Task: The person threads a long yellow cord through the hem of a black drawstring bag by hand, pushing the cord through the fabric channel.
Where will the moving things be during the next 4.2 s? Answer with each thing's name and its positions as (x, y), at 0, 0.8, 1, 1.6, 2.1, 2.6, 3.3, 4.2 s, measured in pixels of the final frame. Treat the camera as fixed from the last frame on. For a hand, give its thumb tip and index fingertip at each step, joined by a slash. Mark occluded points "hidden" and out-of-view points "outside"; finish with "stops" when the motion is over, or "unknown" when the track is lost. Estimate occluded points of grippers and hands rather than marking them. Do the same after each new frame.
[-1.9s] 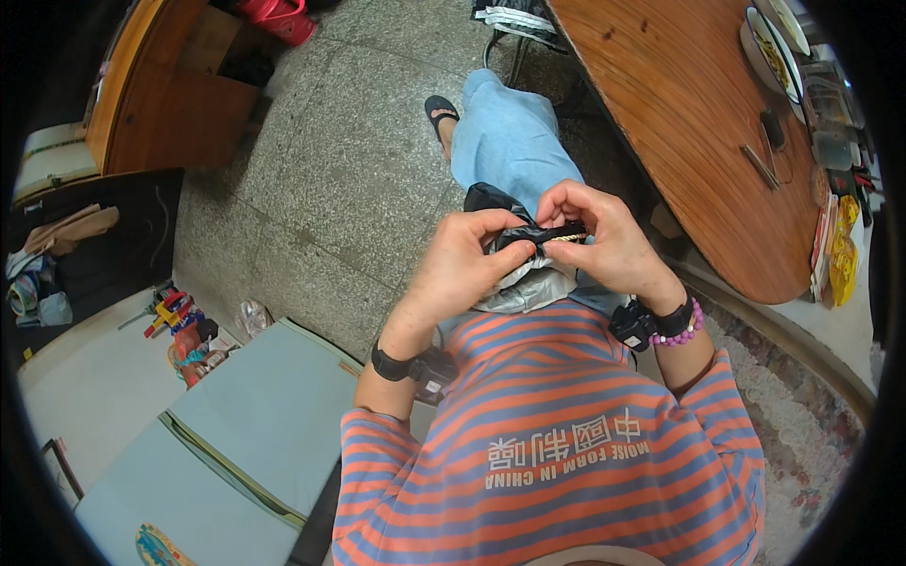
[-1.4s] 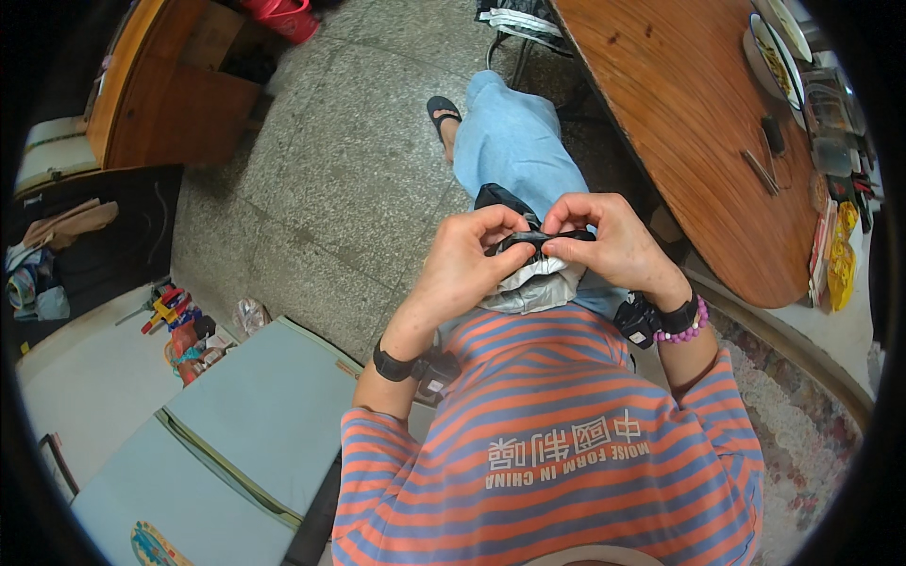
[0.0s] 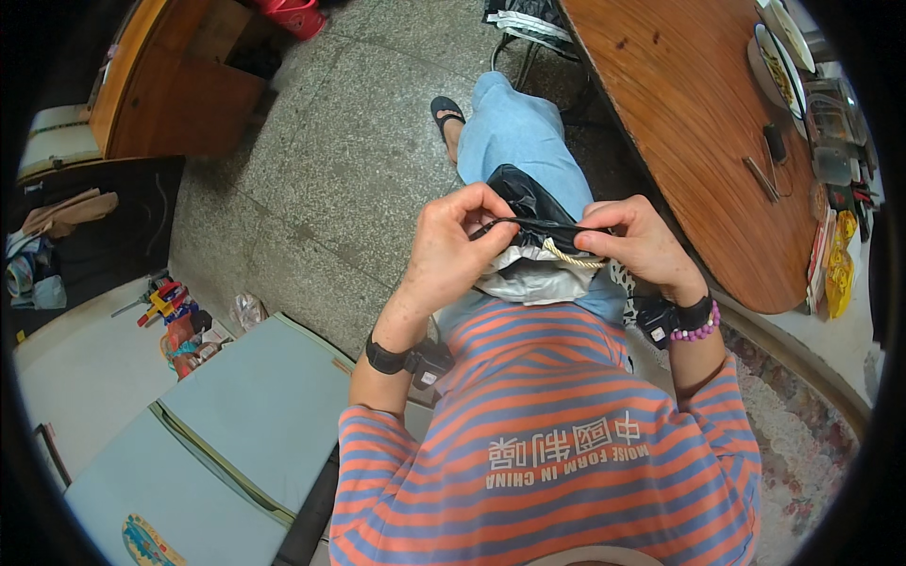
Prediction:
left hand: (513, 227)/(508, 221) (519, 228)/(518, 221) (522, 232)/(523, 226) (528, 242)/(529, 237) (526, 245)/(525, 235) (532, 261)/(534, 248) (517, 245)/(514, 240) (536, 259)/(539, 250)
right hand: (575, 241)/(576, 245) (565, 238)/(565, 233) (575, 235)/(575, 218) (558, 251)/(561, 246) (560, 245)/(558, 238) (556, 252)/(552, 247) (590, 265)/(592, 240) (551, 260)/(550, 253)

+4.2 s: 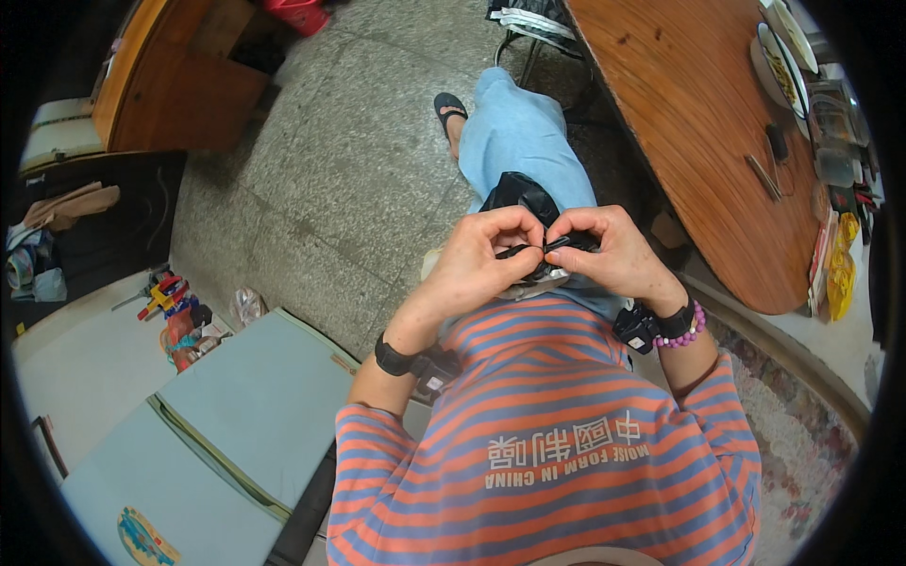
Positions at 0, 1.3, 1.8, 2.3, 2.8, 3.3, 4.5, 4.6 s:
black drawstring bag with silver lining: (534, 232) (539, 233) (543, 226) (538, 225) (539, 225) (538, 220) (536, 214) (536, 211)
left hand: (536, 255)/(539, 246) (538, 259)/(542, 248) (526, 238)/(522, 233) (525, 248)/(524, 241) (521, 236)/(518, 233) (528, 241)/(527, 234) (532, 242)/(533, 236) (539, 242)/(540, 236)
right hand: (551, 255)/(551, 249) (554, 260)/(559, 254) (582, 236)/(585, 219) (556, 249)/(557, 241) (567, 247)/(575, 241) (558, 247)/(559, 236) (552, 251)/(557, 241) (550, 248)/(556, 240)

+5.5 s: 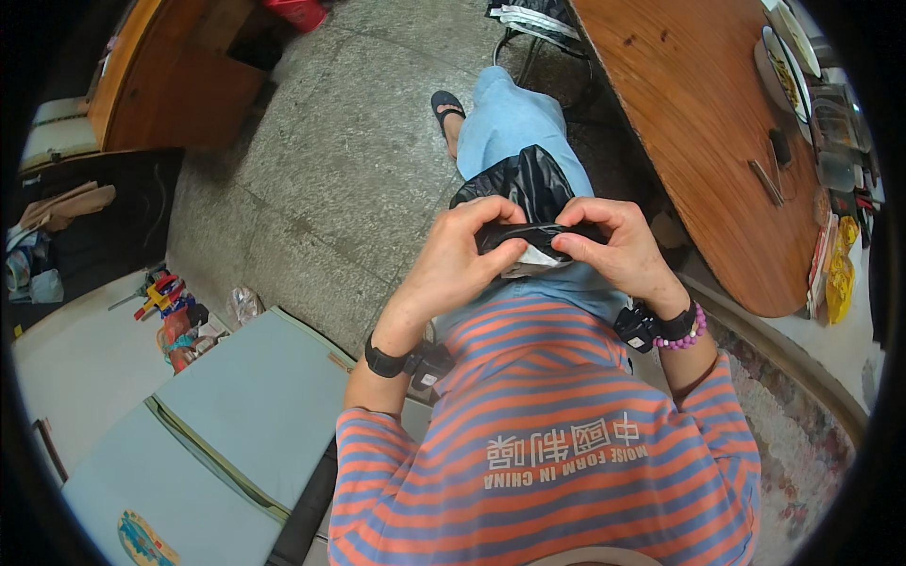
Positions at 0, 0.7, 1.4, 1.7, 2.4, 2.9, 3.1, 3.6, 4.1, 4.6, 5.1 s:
black drawstring bag with silver lining: (532, 212) (545, 235) (554, 255) (554, 244) (543, 215) (542, 245) (542, 262) (558, 260) (557, 257) (554, 252) (542, 237)
left hand: (520, 242)/(515, 226) (503, 268)/(493, 245) (546, 259)/(547, 243) (542, 253)/(538, 238) (533, 241)/(514, 214) (493, 246)/(492, 239) (490, 255)/(486, 257) (548, 257)/(537, 255) (552, 269)/(555, 260) (540, 257)/(529, 254) (539, 266)/(535, 267)
right hand: (556, 241)/(557, 233) (581, 258)/(580, 246) (572, 261)/(570, 249) (560, 258)/(558, 247) (571, 231)/(569, 223) (608, 228)/(608, 226) (601, 248)/(596, 253) (590, 251)/(588, 259) (580, 260)/(583, 265) (588, 257)/(586, 256) (569, 261)/(571, 255)

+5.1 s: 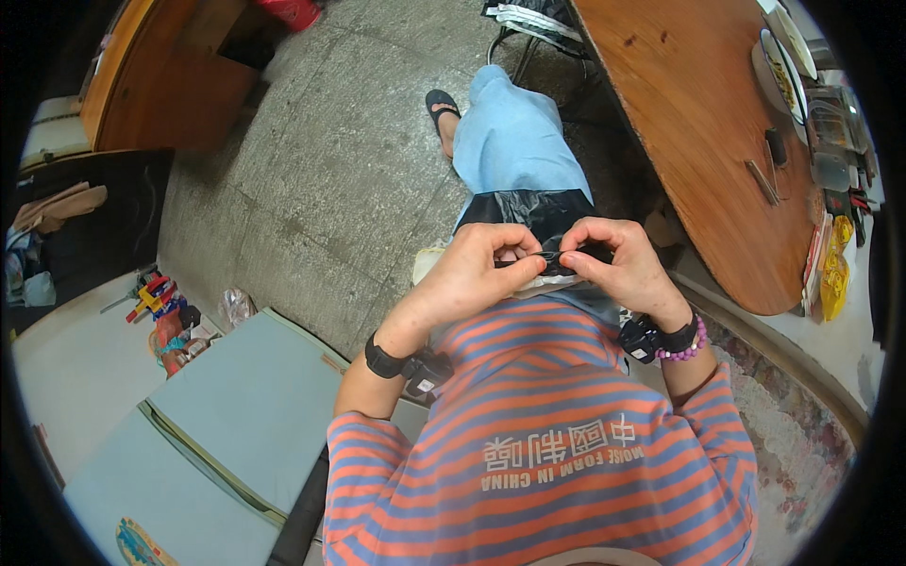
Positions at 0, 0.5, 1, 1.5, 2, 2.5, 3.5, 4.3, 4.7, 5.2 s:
black drawstring bag with silver lining: (539, 238) (537, 234) (534, 229) (538, 229) (534, 227) (539, 227) (528, 225) (525, 233) (523, 226) (517, 216)
left hand: (537, 267)/(532, 267) (538, 257)/(538, 258) (529, 249)/(519, 244) (536, 252)/(534, 250) (531, 263)/(533, 256) (506, 258)/(501, 255) (532, 268)/(530, 261) (518, 276)/(514, 260) (526, 273)/(521, 265) (526, 264)/(521, 254)
right hand: (566, 261)/(569, 255) (552, 261)/(555, 256) (596, 264)/(599, 228) (556, 260)/(563, 252) (549, 259)/(556, 251) (613, 267)/(613, 245) (548, 269)/(552, 265) (553, 266)/(556, 260) (547, 273)/(551, 268) (558, 262)/(554, 236)

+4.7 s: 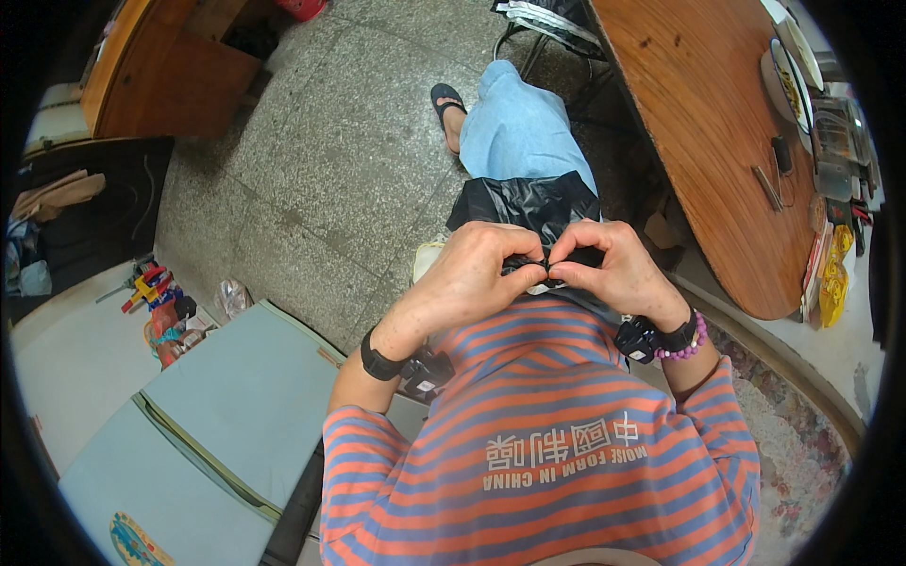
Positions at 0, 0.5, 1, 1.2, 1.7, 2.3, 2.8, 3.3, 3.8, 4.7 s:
left hand: (536, 270)/(531, 261) (536, 260)/(532, 249) (542, 270)/(542, 260) (519, 257)/(513, 251) (539, 261)/(534, 247) (535, 266)/(530, 258) (534, 263)/(527, 252) (530, 268)/(526, 260) (528, 255)/(523, 244) (520, 268)/(508, 261)
right hand: (557, 270)/(560, 265) (569, 260)/(565, 233) (555, 266)/(558, 259) (578, 261)/(582, 254) (560, 267)/(560, 245) (556, 268)/(559, 262) (560, 267)/(558, 246) (551, 268)/(554, 265) (565, 262)/(565, 235) (604, 265)/(606, 244)

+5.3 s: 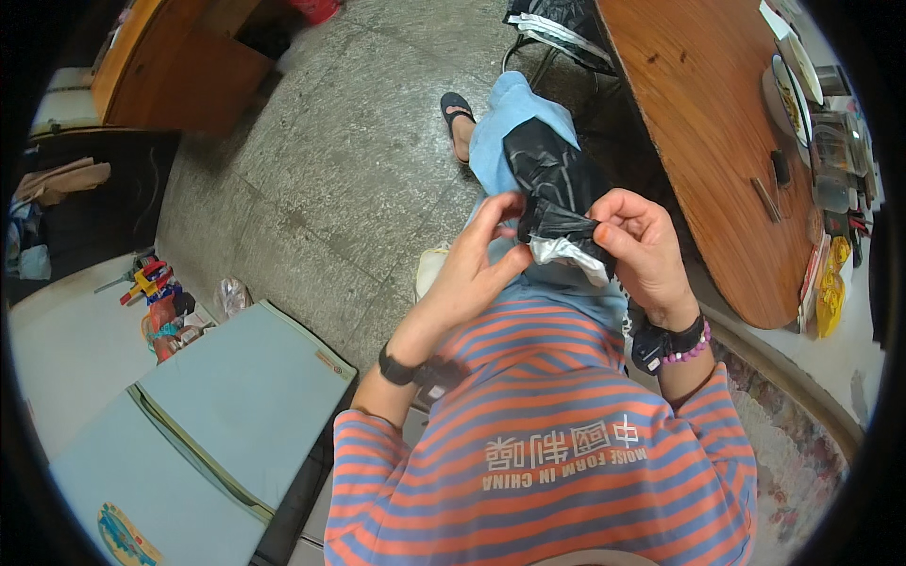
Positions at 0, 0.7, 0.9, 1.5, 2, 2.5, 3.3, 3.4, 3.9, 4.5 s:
black drawstring bag with silver lining: (562, 202) (556, 178) (579, 191) (535, 177) (535, 170) (555, 177) (565, 261) (573, 264) (567, 262) (555, 268)
long yellow cord: hidden hidden hidden (475, 241) hidden hidden (399, 196) (427, 239) (505, 321) (495, 312)
left hand: (528, 249)/(516, 205) (465, 160)/(442, 173) (493, 212)/(486, 206) (446, 142)/(460, 168) (448, 176)/(417, 158) (459, 205)/(481, 192) (456, 293)/(460, 291) (477, 296)/(497, 299) (553, 231)/(548, 205) (567, 237)/(563, 220)
right hand: (595, 228)/(593, 218) (655, 184)/(670, 185) (678, 133)/(689, 130) (648, 120)/(655, 121) (639, 143)/(644, 148) (662, 137)/(669, 142) (669, 179)/(670, 166) (647, 180)/(643, 162) (598, 204)/(592, 197) (594, 231)/(593, 226)

